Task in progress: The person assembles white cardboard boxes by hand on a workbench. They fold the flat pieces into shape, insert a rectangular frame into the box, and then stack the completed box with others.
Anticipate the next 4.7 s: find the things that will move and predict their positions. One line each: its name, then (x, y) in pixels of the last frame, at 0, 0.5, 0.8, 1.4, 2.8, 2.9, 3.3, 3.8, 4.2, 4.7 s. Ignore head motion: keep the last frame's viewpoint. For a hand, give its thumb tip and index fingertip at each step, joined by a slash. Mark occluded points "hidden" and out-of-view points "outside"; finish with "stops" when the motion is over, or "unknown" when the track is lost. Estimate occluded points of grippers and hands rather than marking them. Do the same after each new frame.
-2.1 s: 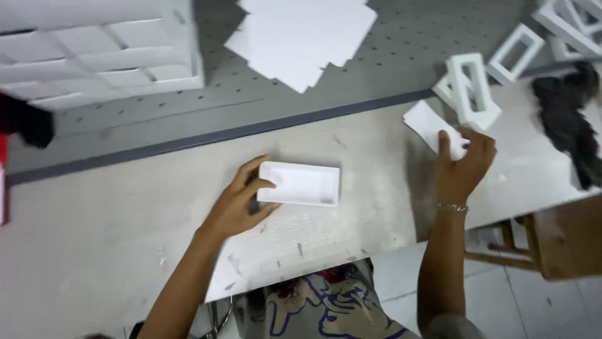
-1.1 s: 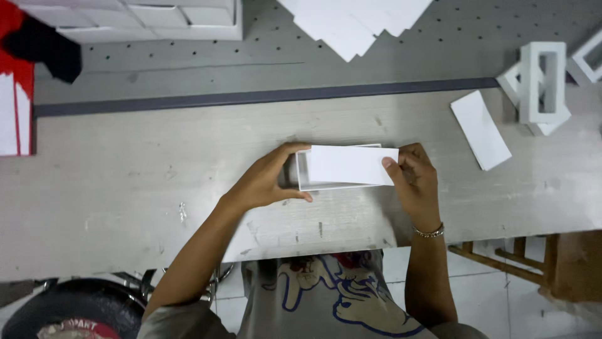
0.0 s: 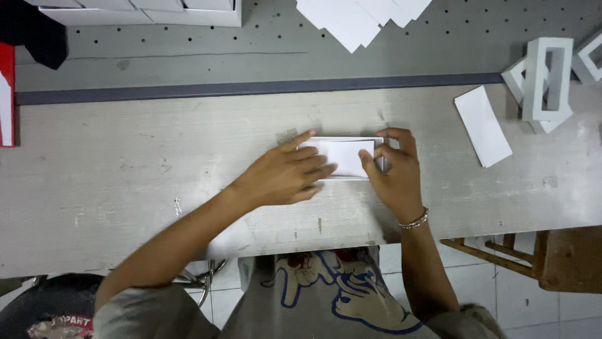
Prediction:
white cardboard box tray: (340, 158) (338, 158) (337, 158) (351, 156) (334, 154) (334, 154) (330, 153) (330, 153) (332, 153) (339, 145)
white rectangular liner card: (340, 158) (348, 158) (348, 158) (353, 158) (334, 155) (334, 155) (330, 152) (330, 153) (333, 153) (339, 146)
white rectangular foam frame: (548, 79) (548, 79) (548, 79) (548, 79) (335, 152) (335, 152) (331, 151) (332, 151) (333, 152) (341, 141)
left hand: (324, 189)/(329, 172) (356, 219)/(371, 170) (368, 220)/(371, 170) (337, 205)/(340, 171) (300, 180)/(300, 131) (298, 180)/(298, 130) (295, 167)/(303, 135) (297, 167)/(301, 144) (294, 157)/(301, 147) (329, 197)/(329, 170)
right hand: (360, 153)/(380, 164) (398, 152)/(382, 138) (390, 155)/(377, 142) (451, 132)/(464, 109) (360, 177)/(356, 135) (360, 175)/(355, 135) (351, 175)/(350, 133) (366, 167)/(359, 141) (356, 169)/(351, 146) (340, 162)/(351, 127)

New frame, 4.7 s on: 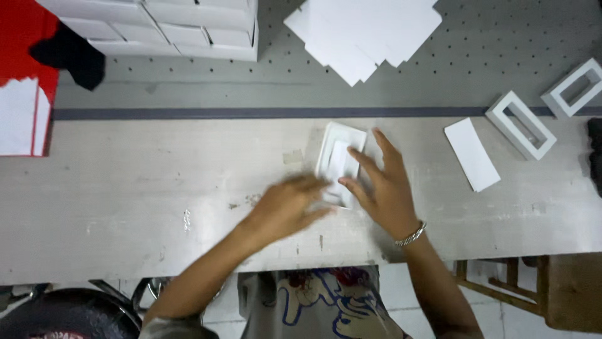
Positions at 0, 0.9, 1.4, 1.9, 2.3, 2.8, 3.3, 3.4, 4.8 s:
white cardboard box tray: (340, 164) (386, 47) outside outside outside outside hidden hidden hidden
white rectangular foam frame: (340, 164) hidden hidden outside hidden hidden hidden hidden hidden
flat white die-cut box blank: (363, 26) (363, 26) (363, 26) (363, 26) (363, 26) (363, 26) (366, 12) (366, 12) (351, 23)
left hand: (330, 210)/(330, 186) (295, 124)/(298, 135) (296, 125)/(301, 135) (293, 121)/(300, 134) (292, 121)/(299, 131) (294, 122)/(300, 127) (294, 117)/(302, 121) (294, 118)/(302, 120) (287, 121)/(243, 95)
right hand: (340, 179)/(350, 148) (413, 102)/(405, 115) outside outside outside outside (350, 88)/(356, 51) (353, 89)/(357, 52) (415, 79)/(403, 77)

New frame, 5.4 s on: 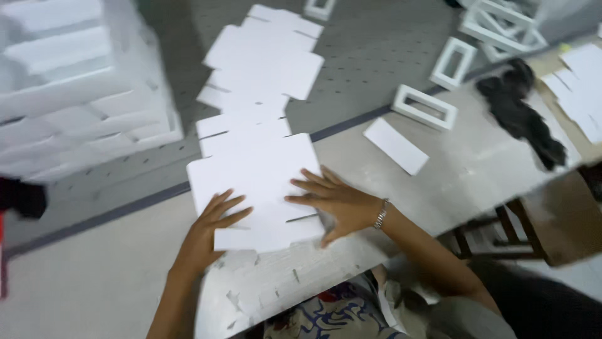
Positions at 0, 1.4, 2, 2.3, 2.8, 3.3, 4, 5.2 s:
flat white die-cut box blank: (256, 184) (240, 176) (241, 160) (245, 163) (244, 165) (254, 180) (259, 183) (258, 183)
left hand: (246, 259)/(252, 210) (272, 245)/(258, 201) (246, 211)/(248, 209) (256, 237)/(259, 224) (290, 261)/(266, 206) (270, 229)/(266, 215) (266, 214)/(270, 196) (264, 224)/(267, 223)
right hand: (322, 252)/(287, 201) (275, 224)/(258, 199) (296, 197)/(289, 194) (298, 225)/(290, 211) (286, 235)/(271, 199) (286, 221)/(276, 207) (283, 206)/(280, 188) (318, 236)/(305, 221)

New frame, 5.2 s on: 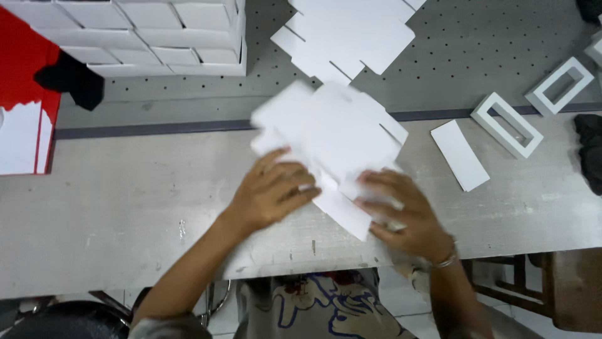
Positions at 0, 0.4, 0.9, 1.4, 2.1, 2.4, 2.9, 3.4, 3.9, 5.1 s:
flat white die-cut box blank: (329, 151) (353, 167) (352, 166) (350, 168) (316, 144) (324, 165) (327, 167) (328, 167) (326, 165) (318, 134)
left hand: (312, 193)/(316, 193) (298, 189)/(305, 181) (305, 175)/(291, 175) (310, 171)/(297, 142) (333, 207)/(332, 198) (360, 321)/(378, 301) (357, 190)/(366, 188) (355, 192)/(362, 176) (356, 224)/(368, 189) (284, 180)/(257, 142)
right hand: (362, 223)/(356, 204) (311, 208)/(307, 190) (313, 176)/(326, 177) (310, 179)/(309, 149) (330, 205)/(331, 183) (368, 200)/(361, 195) (381, 207)/(368, 195) (374, 189)/(396, 170) (355, 209)/(369, 183) (368, 238)/(365, 166)

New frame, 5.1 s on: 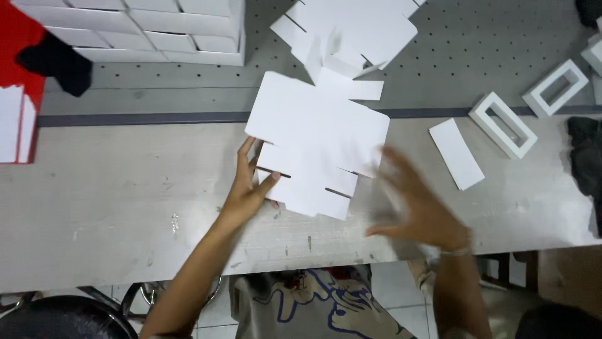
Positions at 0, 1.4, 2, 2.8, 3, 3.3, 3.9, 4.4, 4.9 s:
flat white die-cut box blank: (317, 127) (330, 125) (330, 126) (331, 111) stops
left hand: (281, 174)/(253, 133) (335, 216)/(337, 155) (316, 140)/(322, 116) (306, 173)/(310, 166) (308, 157)/(313, 139) (311, 156)/(317, 153) (318, 165)/(321, 149) (319, 135)/(323, 122) (332, 145)/(331, 102)
right hand: (365, 235)/(364, 161) (335, 186)/(337, 154) (356, 139)/(354, 124) (344, 177)/(340, 174) (341, 163)/(345, 153) (338, 161)/(334, 157) (330, 177)/(326, 151) (339, 133)/(334, 120) (330, 131)/(330, 103)

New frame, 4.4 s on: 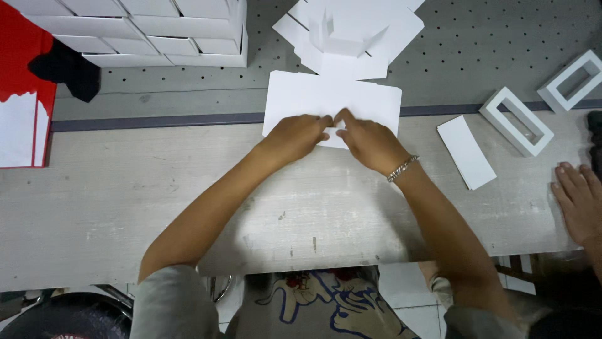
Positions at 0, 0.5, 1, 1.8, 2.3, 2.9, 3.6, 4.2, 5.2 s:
flat white die-cut box blank: (332, 107) (334, 112) (348, 117) (353, 142) (353, 143) (351, 145) (321, 93) (313, 103) (315, 148)
left hand: (324, 139)/(329, 126) (337, 149)/(335, 106) (315, 136)/(314, 139) (301, 157)/(295, 157) (307, 149)/(302, 114) (295, 133)/(281, 97) (281, 128)/(266, 122) (322, 155)/(318, 162) (347, 179)/(363, 160)
right hand: (344, 136)/(339, 124) (335, 135)/(335, 106) (364, 171)/(346, 157) (317, 155)/(326, 158) (313, 150)/(313, 132) (318, 163)/(311, 160) (346, 151)/(335, 137) (324, 164)/(318, 136) (366, 185)/(366, 171)

